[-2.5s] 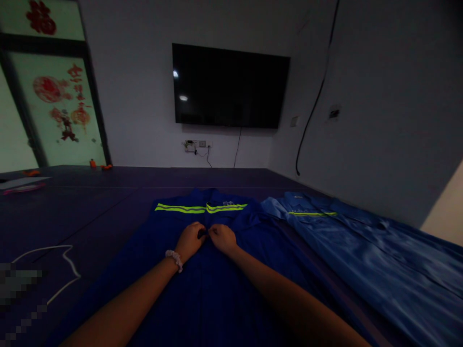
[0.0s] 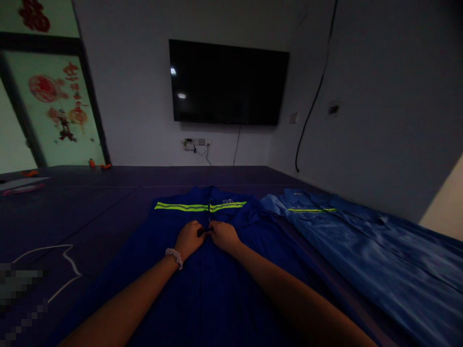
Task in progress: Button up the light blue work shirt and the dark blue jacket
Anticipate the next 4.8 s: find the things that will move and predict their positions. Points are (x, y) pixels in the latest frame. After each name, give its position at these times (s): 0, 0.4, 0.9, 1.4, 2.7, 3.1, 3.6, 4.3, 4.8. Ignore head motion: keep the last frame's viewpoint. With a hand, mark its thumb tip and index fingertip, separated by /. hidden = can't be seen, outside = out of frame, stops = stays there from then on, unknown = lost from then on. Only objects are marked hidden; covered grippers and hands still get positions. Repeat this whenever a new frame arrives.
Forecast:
dark blue jacket with neon stripes: (205, 260) (204, 260) (204, 261) (205, 261) (207, 263) (206, 265) (208, 267) (206, 274) (207, 275)
left hand: (206, 233)/(205, 235) (205, 234)/(205, 235) (205, 234)/(205, 234) (206, 233)/(204, 234) (211, 236)/(205, 240) (217, 252)/(207, 261) (214, 263)/(205, 270) (205, 263)/(204, 270) (205, 262)/(206, 269)
right hand: (211, 233)/(209, 230) (211, 233)/(210, 230) (212, 235)/(208, 229) (212, 235)/(208, 230) (216, 228)/(214, 225) (217, 229)/(214, 225) (217, 229)/(214, 223) (211, 272)/(210, 269) (209, 273)/(211, 269)

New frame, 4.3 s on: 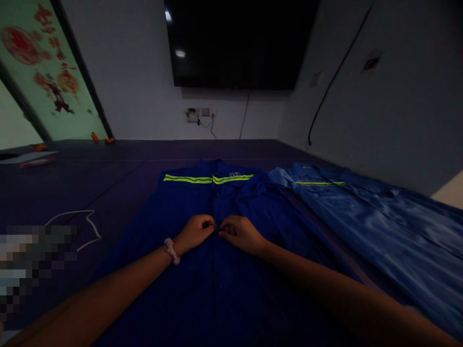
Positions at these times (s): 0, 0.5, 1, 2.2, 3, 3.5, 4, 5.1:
left hand: (214, 227)/(214, 232) (215, 226)/(216, 232) (216, 225)/(216, 231) (214, 230)/(212, 234) (221, 236)/(214, 237) stops

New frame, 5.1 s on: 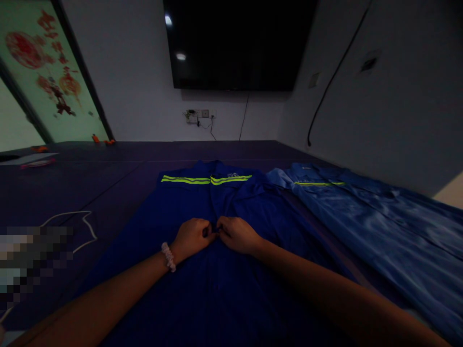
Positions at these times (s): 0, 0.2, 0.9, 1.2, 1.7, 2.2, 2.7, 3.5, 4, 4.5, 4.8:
left hand: (217, 235)/(209, 239) (216, 235)/(209, 239) (217, 235)/(209, 239) (217, 235)/(209, 238) (225, 240)/(214, 247) (228, 231)/(212, 235) (221, 228)/(211, 232) (220, 231)/(215, 237) (219, 230)/(215, 235) (222, 238)/(222, 237) (222, 242)/(221, 242)
right hand: (222, 233)/(217, 230) (223, 234)/(218, 231) (223, 236)/(218, 233) (224, 239)/(219, 235) (228, 223)/(223, 221) (231, 203)/(226, 200) (220, 203)/(217, 202) (220, 235)/(223, 240) (221, 233)/(227, 239) (223, 236)/(225, 242) (224, 238)/(223, 244)

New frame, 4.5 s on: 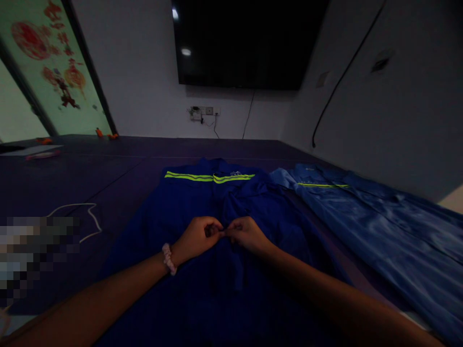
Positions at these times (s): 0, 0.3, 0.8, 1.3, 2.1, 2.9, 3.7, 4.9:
left hand: (225, 235)/(225, 234) (225, 239)/(223, 239) (221, 238)/(220, 247) (224, 240)/(215, 241) (224, 241)/(213, 245) stops
right hand: (226, 233)/(228, 239) (226, 235)/(225, 241) (228, 237)/(217, 232) (230, 236)/(222, 236) (230, 237)/(229, 238) (230, 240)/(232, 242) (231, 238)/(233, 241) (230, 234)/(223, 234)

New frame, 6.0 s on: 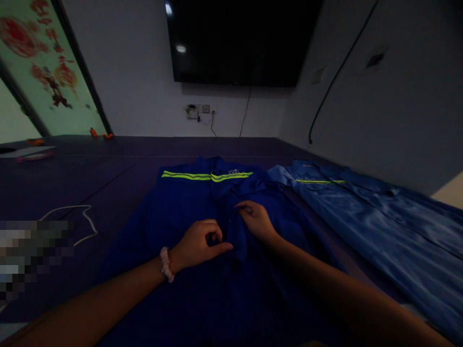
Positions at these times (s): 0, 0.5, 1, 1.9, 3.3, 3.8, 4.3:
left hand: (233, 247)/(222, 245) (236, 253)/(222, 252) (228, 240)/(216, 241) (231, 237)/(218, 246) (226, 248)/(217, 252) (224, 252)/(218, 256) (223, 252)/(218, 252)
right hand: (239, 211)/(233, 209) (243, 206)/(239, 198) (225, 244)/(237, 242) (225, 247)/(228, 243) (225, 236)/(225, 234) (229, 254)/(224, 245) (228, 249)/(227, 247)

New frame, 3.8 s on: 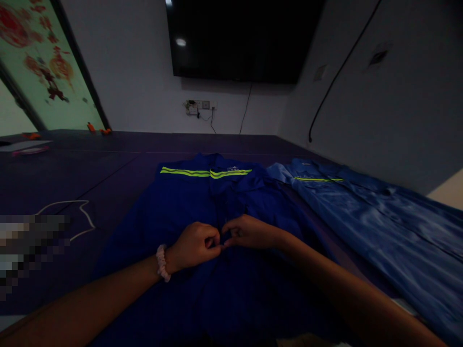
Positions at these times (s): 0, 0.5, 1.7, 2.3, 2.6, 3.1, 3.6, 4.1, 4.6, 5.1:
dark blue jacket with neon stripes: (215, 231) (214, 232) (213, 224) (213, 224) (213, 224) (210, 208) stops
left hand: (222, 248)/(215, 252) (220, 248)/(216, 248) (198, 305)/(199, 287) (208, 210)/(206, 214) (208, 195)/(209, 196) (209, 177)/(211, 172) (208, 178)/(211, 171) (210, 180)/(212, 181) (207, 176)/(210, 176) (208, 178)/(211, 175)
right hand: (226, 249)/(222, 241) (226, 245)/(225, 243) (277, 252)/(270, 260) (232, 207)/(230, 210) (227, 187)/(221, 184) (213, 171)/(216, 181) (217, 177)/(215, 180) stops

